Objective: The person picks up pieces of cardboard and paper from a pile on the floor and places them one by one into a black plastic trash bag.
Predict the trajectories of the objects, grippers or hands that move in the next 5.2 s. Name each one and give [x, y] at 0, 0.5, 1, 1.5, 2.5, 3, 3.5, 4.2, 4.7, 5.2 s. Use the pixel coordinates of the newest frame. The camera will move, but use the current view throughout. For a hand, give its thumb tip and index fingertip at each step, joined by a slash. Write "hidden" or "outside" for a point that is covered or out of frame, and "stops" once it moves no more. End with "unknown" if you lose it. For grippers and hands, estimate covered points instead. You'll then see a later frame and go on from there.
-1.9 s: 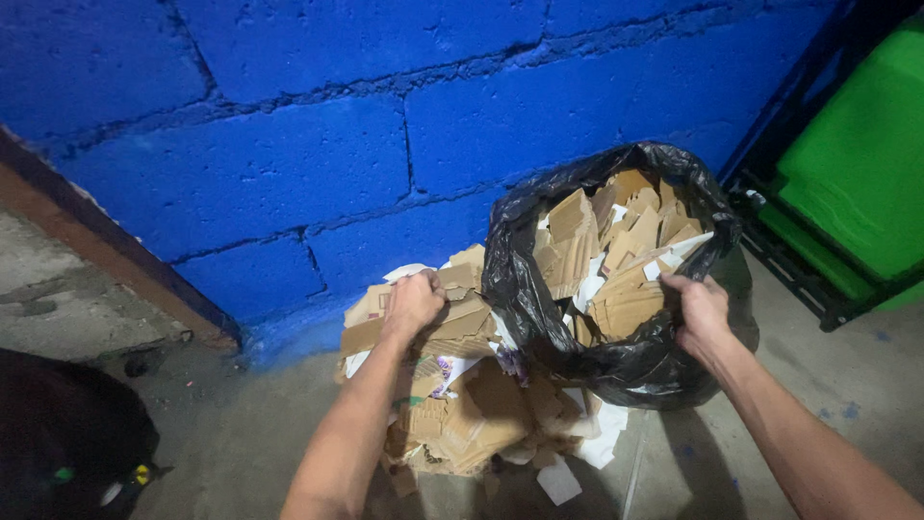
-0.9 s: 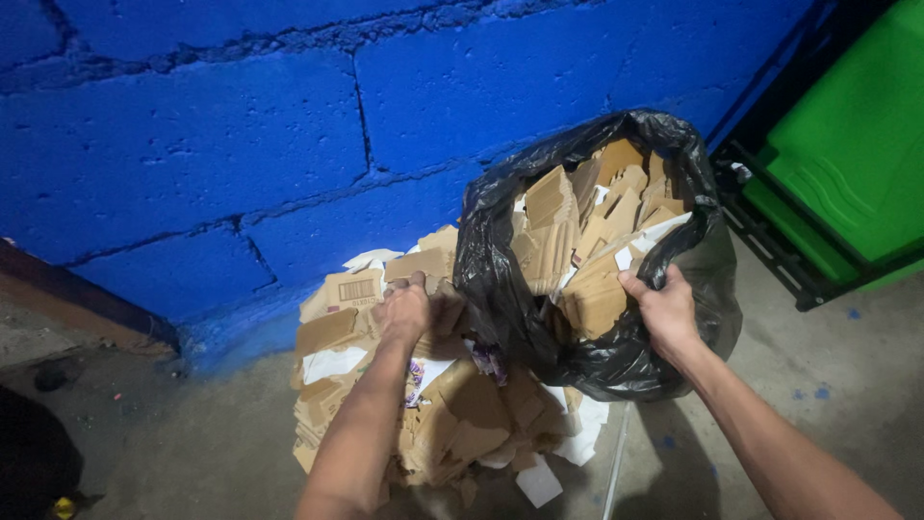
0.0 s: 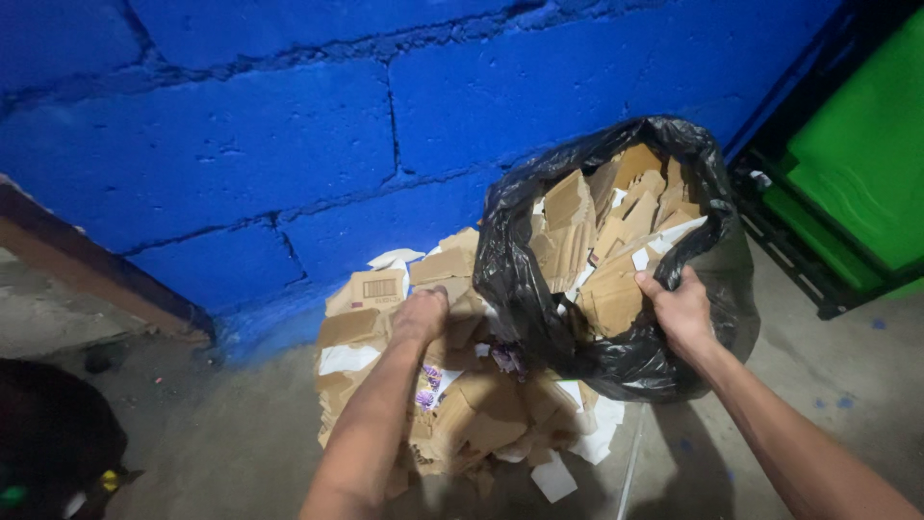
black plastic trash bag: [615, 263] [618, 270] [611, 274] [614, 272] [618, 280] [618, 280] [618, 282] [615, 276] [619, 280] [610, 273]
printed tan cardboard piece: [459, 311] [446, 299] [442, 266] [539, 195] [562, 253] stops
left hand: [434, 303]/[438, 299] [431, 303]/[433, 295] [427, 218]/[420, 235] [513, 163]/[511, 172] [497, 295]/[524, 250] [502, 259]/[499, 233] [513, 294]/[541, 247] [518, 302]/[521, 293] [478, 247]/[489, 215] [434, 283]/[429, 253]
right hand: [639, 276]/[656, 268] [682, 262]/[704, 263] [724, 255]/[737, 257] [734, 255]/[744, 260] [743, 255]/[735, 270] [744, 258]/[738, 265] [751, 254]/[733, 257] [749, 250]/[735, 256] [755, 252]/[740, 254] [733, 255]/[731, 253]

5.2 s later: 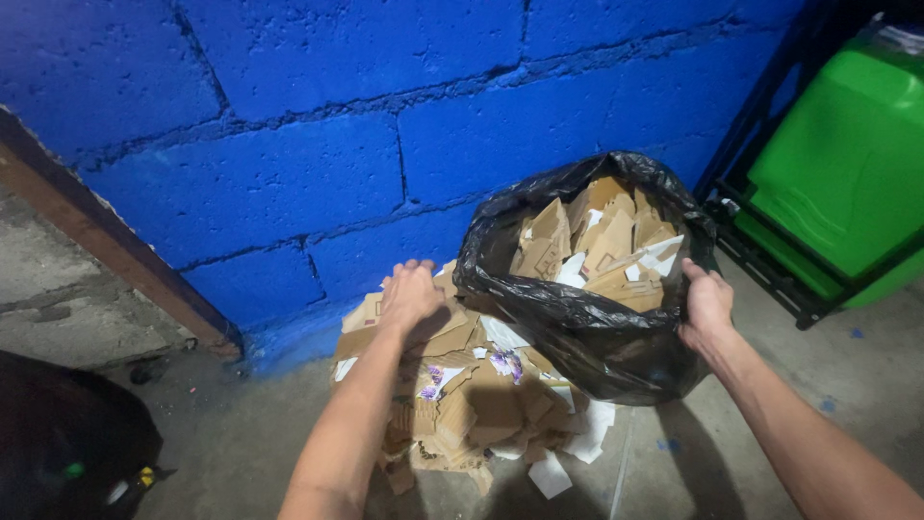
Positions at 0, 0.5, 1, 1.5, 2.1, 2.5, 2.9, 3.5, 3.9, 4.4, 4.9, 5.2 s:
dark brown square cardboard piece: hidden [450, 315] [447, 320] [444, 324] [432, 315] [434, 265] [452, 206] [593, 192] [635, 270] stops
left hand: [436, 293]/[432, 269] [433, 329]/[435, 300] [445, 356]/[433, 306] [442, 358]/[429, 312] [415, 334]/[421, 325] [411, 272]/[410, 261] [424, 218]/[418, 202] [556, 196]/[555, 179] [614, 250]/[614, 233] [537, 228]/[544, 221] [450, 245]/[453, 242] [438, 277]/[439, 275]
right hand: [689, 260]/[689, 260] [658, 272]/[657, 263] [646, 278]/[646, 271] [647, 277]/[645, 271] [672, 265]/[671, 261] [698, 262]/[691, 263] [702, 259]/[691, 262] [708, 257]/[693, 261] [720, 258]/[701, 260] [693, 263]/[692, 262] [649, 268]/[654, 269] [631, 275]/[641, 267]

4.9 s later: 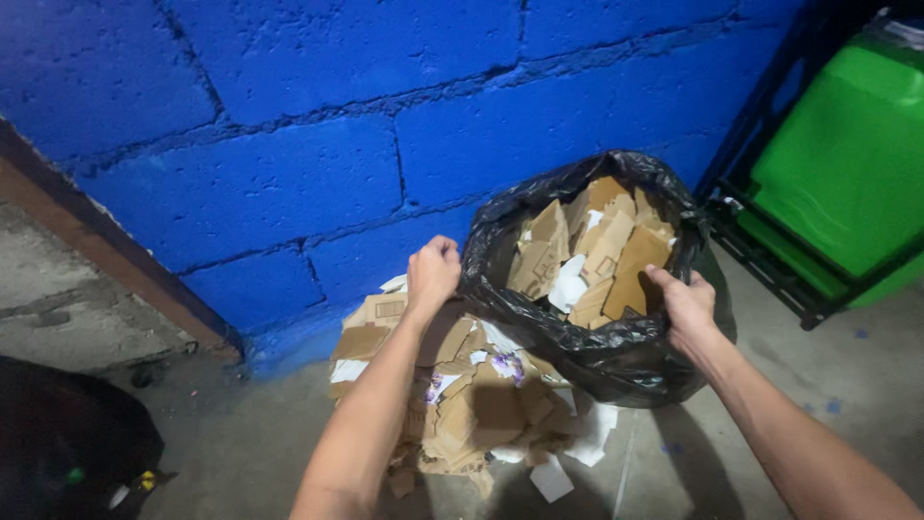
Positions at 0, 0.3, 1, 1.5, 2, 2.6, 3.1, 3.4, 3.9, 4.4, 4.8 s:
tan rectangular cardboard piece: [442, 338] [442, 338] [425, 320] [421, 320] [406, 261] [461, 196] [603, 179] [741, 294] stops
left hand: [450, 247]/[453, 245] [438, 279]/[439, 277] [466, 360]/[440, 335] [425, 316]/[422, 309] [400, 258]/[394, 253] [440, 195]/[437, 187] [530, 198]/[523, 187] [585, 228]/[586, 223] [474, 228]/[472, 223] [362, 233]/[362, 234] [377, 247]/[374, 246]
right hand: [653, 270]/[658, 269] [634, 276]/[645, 268] [609, 277]/[635, 273] [619, 282]/[636, 272] [670, 260]/[670, 262] [697, 256]/[707, 264] [708, 255]/[712, 262] [711, 253]/[697, 256] [656, 243]/[651, 248] [623, 244]/[635, 248] [633, 251]/[642, 258]

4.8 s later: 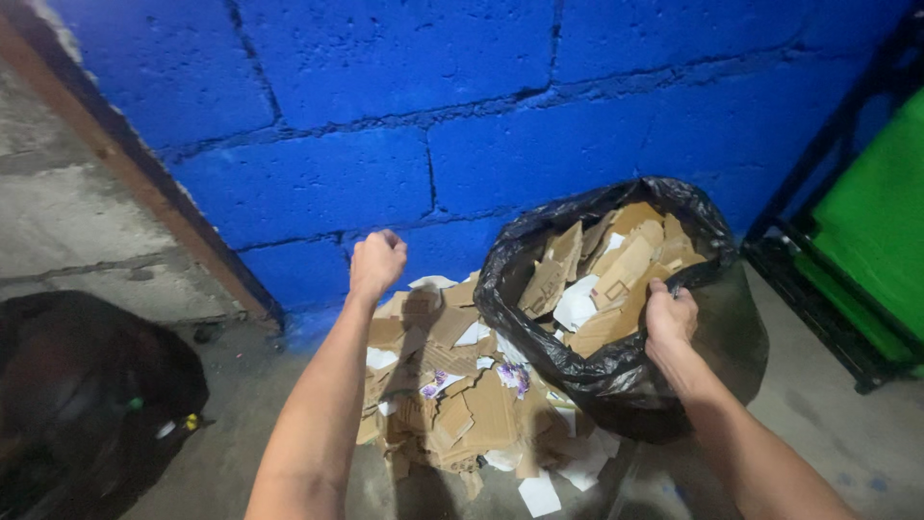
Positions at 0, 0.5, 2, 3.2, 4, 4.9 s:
black plastic trash bag: [624, 309] [621, 304] [634, 306] [643, 300] [641, 293] [640, 301]
torn cardboard piece with yellow edge: hidden hidden [527, 255] [527, 255] [531, 261] [481, 323]
left hand: [401, 245]/[399, 244] [434, 276]/[425, 279] [548, 320]/[545, 280] [514, 274]/[511, 264] [518, 264]/[515, 255] [464, 329]/[465, 325]
right hand: [654, 280]/[665, 287] [636, 283]/[716, 278] [598, 301]/[600, 281] [589, 318]/[602, 305] [585, 326]/[597, 313] [581, 323]/[589, 312]

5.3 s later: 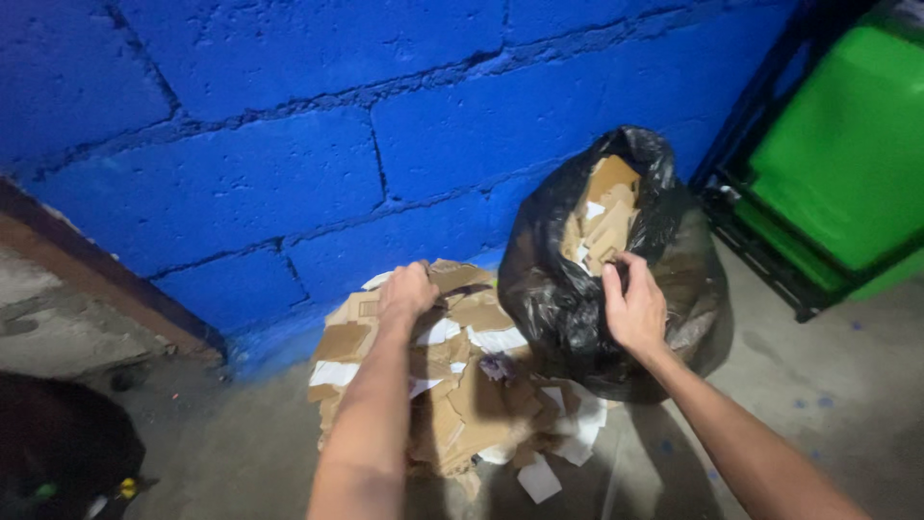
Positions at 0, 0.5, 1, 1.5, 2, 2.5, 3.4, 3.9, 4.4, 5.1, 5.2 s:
torn cardboard piece with yellow edge: [455, 277] [504, 153] [611, 289] stops
ragged pale corrugated cardboard piece: hidden hidden hidden hidden hidden hidden [434, 295] [438, 301] [434, 281] [483, 191] [499, 175]
left hand: [431, 286]/[428, 273] [479, 182]/[471, 168] [579, 217]/[570, 194] [497, 215]/[495, 202] [432, 259]/[431, 257] [427, 287]/[427, 282] [442, 302]/[442, 283] [439, 300]/[443, 299] [417, 273]/[420, 270] [466, 178]/[461, 168] [482, 162]/[475, 150]
right hand: [607, 269]/[620, 254] [668, 285]/[679, 282] [723, 270]/[727, 251] [684, 288]/[680, 289] [672, 265]/[669, 267] [691, 269]/[691, 267] [635, 268]/[630, 270] [632, 270]/[636, 273] [656, 263]/[650, 260] [696, 241]/[679, 243] [699, 241]/[680, 243]

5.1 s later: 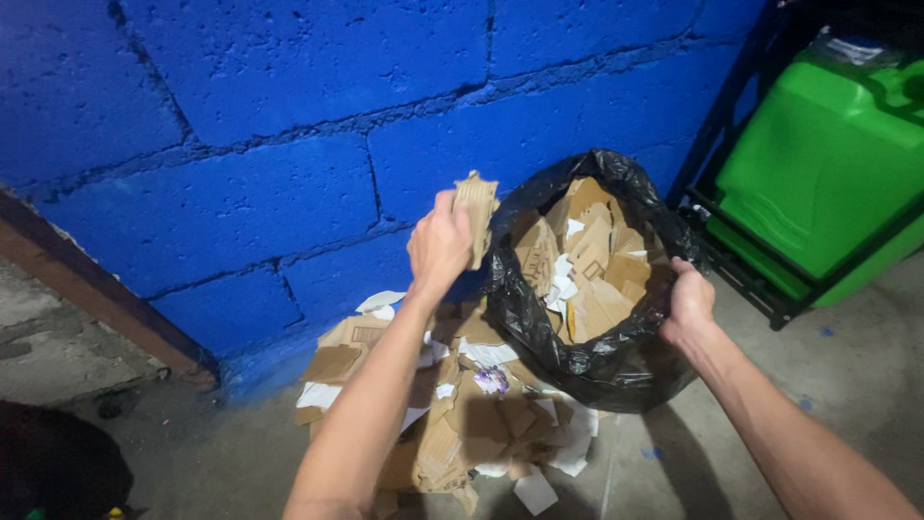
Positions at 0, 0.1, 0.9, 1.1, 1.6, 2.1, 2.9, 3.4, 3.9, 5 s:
ragged pale corrugated cardboard piece: [475, 217] [489, 201] [589, 270] stops
small brown cardboard piece: hidden hidden hidden hidden hidden hidden [412, 342] [412, 342] [412, 337] [408, 272]
left hand: [460, 203]/[455, 194] [475, 188]/[467, 178] [553, 209]/[544, 186] [514, 209]/[506, 194] [395, 269]/[389, 249] [375, 299]/[375, 296] [406, 350]/[391, 325] [421, 369]/[407, 319] [414, 344]/[410, 330] [384, 257]/[376, 249]
right hand: [676, 257]/[661, 260] [679, 257]/[661, 260] [688, 254]/[675, 259] [666, 269]/[657, 270] [625, 278]/[637, 274] [596, 296]/[620, 274] [628, 281]/[618, 279] [611, 279]/[605, 284] [612, 276]/[603, 278] [641, 264]/[629, 266]

